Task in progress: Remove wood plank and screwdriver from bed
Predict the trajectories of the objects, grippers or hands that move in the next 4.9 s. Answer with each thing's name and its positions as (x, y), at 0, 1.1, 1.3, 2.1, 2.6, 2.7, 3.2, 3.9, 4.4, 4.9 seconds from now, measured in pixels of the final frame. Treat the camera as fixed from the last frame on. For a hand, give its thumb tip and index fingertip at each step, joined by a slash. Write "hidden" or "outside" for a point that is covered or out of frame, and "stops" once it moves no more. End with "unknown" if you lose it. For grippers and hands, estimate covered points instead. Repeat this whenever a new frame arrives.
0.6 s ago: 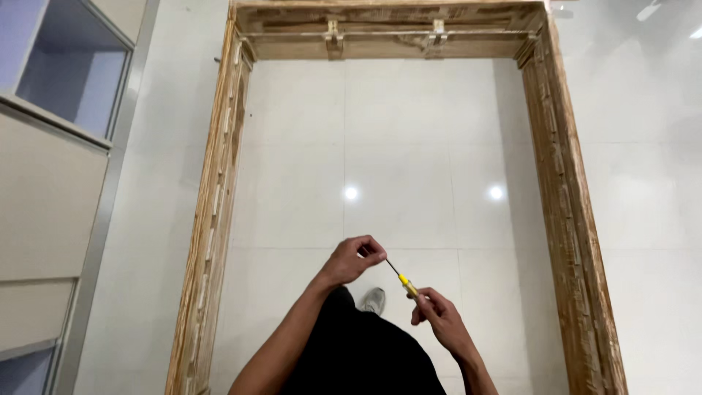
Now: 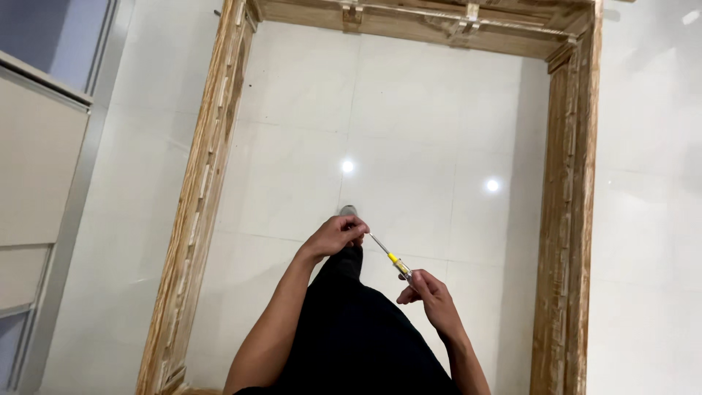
yellow and clear screwdriver: (397, 262) outside outside outside outside outside outside (535, 14) (529, 29) (508, 139)
left hand: (365, 227)/(367, 235) outside outside outside outside outside outside outside (550, 17)/(544, 21) (536, 135)/(528, 132)
right hand: (414, 271)/(400, 283) outside outside outside outside outside outside (539, 13)/(534, 19) (529, 17)/(528, 29) (514, 133)/(518, 135)

